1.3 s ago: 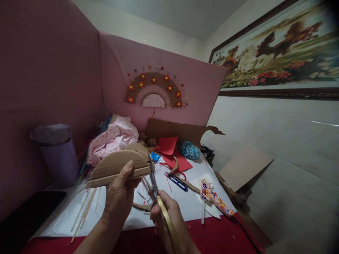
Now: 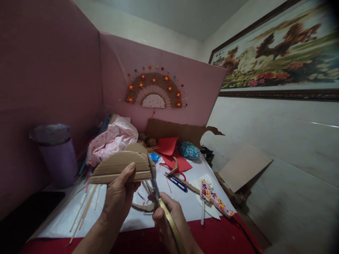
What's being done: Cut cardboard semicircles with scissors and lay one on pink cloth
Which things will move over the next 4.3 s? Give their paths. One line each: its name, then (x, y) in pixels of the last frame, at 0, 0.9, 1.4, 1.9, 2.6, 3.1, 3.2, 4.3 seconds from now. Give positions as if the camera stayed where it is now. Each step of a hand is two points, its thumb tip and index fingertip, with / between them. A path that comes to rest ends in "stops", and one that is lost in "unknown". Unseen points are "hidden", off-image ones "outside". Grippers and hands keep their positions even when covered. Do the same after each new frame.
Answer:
stack of brown cardboard semicircles: (121, 167) (125, 168) (128, 170) (129, 171) (134, 174) (136, 176) (138, 179) (138, 183)
large gold-handled scissors: (157, 195) (159, 195) (161, 192) (163, 197) (166, 197) (167, 201) (168, 199) (170, 201)
left hand: (135, 164)/(133, 164) (138, 166)/(137, 167) (140, 168)/(138, 171) (143, 170)/(140, 179) (145, 174)/(144, 182) (146, 176)/(147, 182) (149, 179)/(150, 182) (145, 185)/(145, 187)
right hand: (159, 209)/(145, 200) (158, 208)/(147, 201) (170, 207)/(151, 203) (161, 209)/(153, 205) (171, 210)/(156, 206) (172, 222)/(155, 207) (176, 220)/(156, 206) (169, 217)/(161, 209)

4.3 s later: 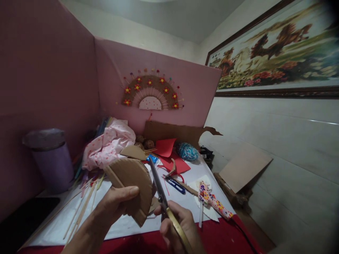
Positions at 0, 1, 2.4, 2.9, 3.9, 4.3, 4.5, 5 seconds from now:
stack of brown cardboard semicircles: (132, 186) (142, 196) (137, 198) stops
large gold-handled scissors: (164, 204) (175, 193) (165, 202) (164, 203) (165, 202) (164, 201) (163, 202) (162, 204)
left hand: (139, 188)/(139, 190) (148, 185)/(148, 180) (146, 182)/(145, 179) (146, 182)/(143, 180) (146, 180)/(143, 178) (146, 180)/(143, 177) (145, 180)/(142, 176) (144, 180)/(140, 177)
right hand: (161, 221)/(155, 213) (153, 202)/(162, 188) (159, 229)/(161, 216) (152, 227)/(159, 217) (152, 225)/(160, 215) (152, 224)/(160, 214) (153, 224)/(159, 217) (153, 222)/(155, 214)

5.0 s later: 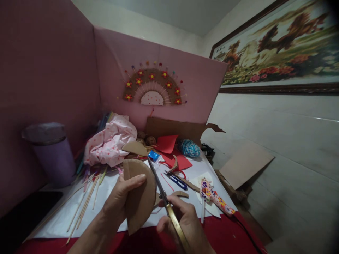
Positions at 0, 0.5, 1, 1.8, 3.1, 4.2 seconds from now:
stack of brown cardboard semicircles: (139, 193) (136, 187) (137, 186) (138, 190) (136, 188) (141, 186)
large gold-handled scissors: (165, 200) (163, 206) (163, 203) (165, 198) (159, 201) (172, 184)
left hand: (146, 176)/(142, 173) (138, 171)/(138, 169) (141, 170)/(140, 169) (144, 173)/(141, 171) (137, 170)/(139, 169) (141, 170)/(140, 168)
right hand: (156, 218)/(157, 209) (169, 227)/(152, 218) (150, 227)/(154, 210) (163, 219)/(155, 206) (155, 221)/(152, 213) (162, 194)/(163, 181)

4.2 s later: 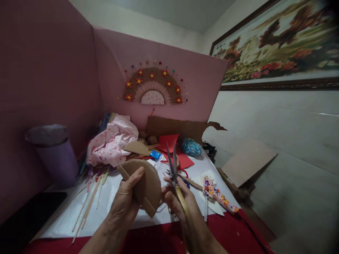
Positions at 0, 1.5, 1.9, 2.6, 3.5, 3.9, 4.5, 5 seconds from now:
stack of brown cardboard semicircles: (144, 186) (158, 185) (160, 186) (150, 180) (145, 185) (144, 184) (147, 186) (146, 190)
large gold-handled scissors: (175, 183) (178, 176) (180, 176) (183, 176) (176, 183) (173, 184) (174, 186) (171, 187)
left hand: (143, 170)/(143, 168) (151, 176)/(151, 174) (151, 178)/(151, 176) (152, 175)/(152, 166) (150, 182)/(147, 171) (153, 183)/(150, 170) (158, 188)/(159, 181) (152, 184)/(153, 177)
right hand: (165, 193)/(166, 180) (168, 181)/(170, 172) (169, 181)/(172, 172) (177, 178)/(171, 172) (158, 197)/(167, 178) (156, 198)/(164, 182) (158, 195)/(164, 181) (154, 198)/(163, 182)

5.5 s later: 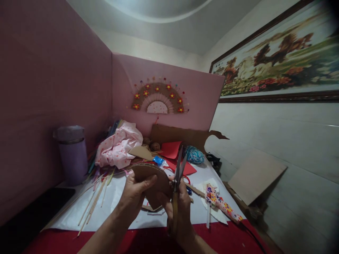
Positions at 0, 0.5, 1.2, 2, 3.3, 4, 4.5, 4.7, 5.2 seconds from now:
stack of brown cardboard semicircles: (153, 184) (150, 182) (153, 185) (155, 186) (155, 191) (150, 183) (149, 183) (149, 183) (146, 183)
large gold-handled scissors: (176, 185) (172, 186) (180, 185) (184, 189) (190, 182) (182, 189) (182, 191) (180, 191) (179, 188)
left hand: (158, 175)/(156, 171) (154, 172)/(152, 169) (165, 187)/(162, 185) (168, 192)/(168, 195) (167, 197)/(171, 198) (152, 175)/(152, 168) (151, 178)/(151, 170) (151, 177)/(149, 168) (145, 169)/(143, 165)
right hand: (161, 192)/(168, 180) (156, 194)/(161, 181) (176, 213)/(173, 174) (179, 217)/(183, 194) (185, 210)/(190, 190) (176, 220)/(182, 192) (173, 223)/(184, 200) (169, 220)/(185, 204) (172, 209)/(181, 201)

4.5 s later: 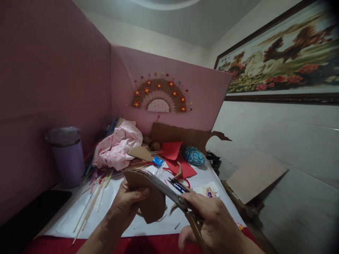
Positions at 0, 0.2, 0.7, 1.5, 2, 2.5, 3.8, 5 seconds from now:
stack of brown cardboard semicircles: (147, 195) (148, 194) (144, 193) (145, 192) (144, 192) (142, 189) (142, 187) (145, 191)
large gold-handled scissors: (183, 203) (181, 203) (179, 199) (177, 201) (180, 196) (174, 203) stops
left hand: (149, 189)/(150, 179) (149, 188)/(148, 177) (144, 177)/(141, 172) (146, 182)/(145, 174) (144, 178)/(141, 171) (138, 176)/(138, 169) (139, 176)/(138, 164) (143, 177)/(141, 167)
right hand: (172, 240)/(185, 213) (168, 236)/(185, 218) (172, 222)/(181, 213) (167, 233)/(179, 210) (169, 219)/(181, 211) (164, 231)/(175, 210) (161, 227)/(175, 206) (160, 230)/(178, 211)

